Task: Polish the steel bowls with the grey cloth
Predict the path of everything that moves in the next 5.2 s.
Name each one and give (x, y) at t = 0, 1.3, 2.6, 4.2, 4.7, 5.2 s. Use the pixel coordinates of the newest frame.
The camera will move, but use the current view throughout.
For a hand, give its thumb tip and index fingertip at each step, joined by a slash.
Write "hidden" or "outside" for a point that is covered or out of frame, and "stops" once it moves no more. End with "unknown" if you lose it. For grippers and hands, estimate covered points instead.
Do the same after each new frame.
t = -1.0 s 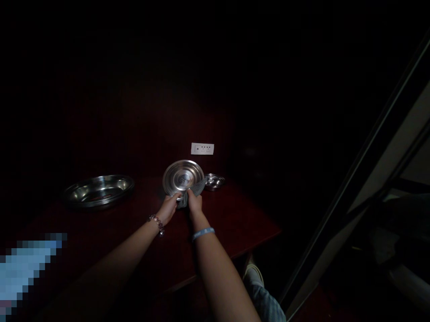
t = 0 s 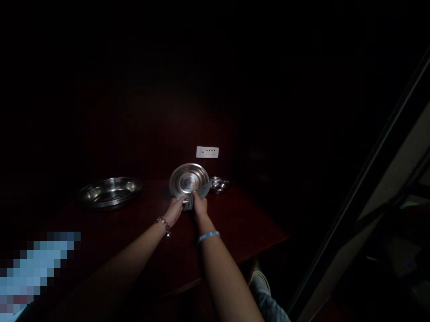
grey cloth: (189, 203) (191, 204) (211, 190) stops

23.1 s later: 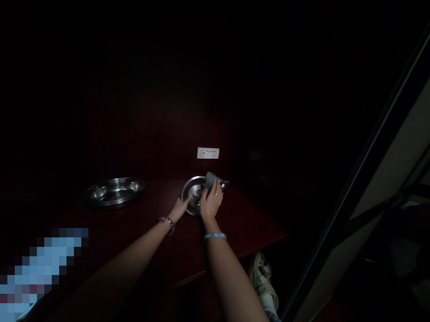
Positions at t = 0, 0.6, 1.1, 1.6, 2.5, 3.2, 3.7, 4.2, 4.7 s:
right hand: (207, 190)/(214, 179) (205, 190)/(212, 178) (202, 192)/(205, 176) (200, 193)/(199, 177) (203, 192)/(205, 177) stops

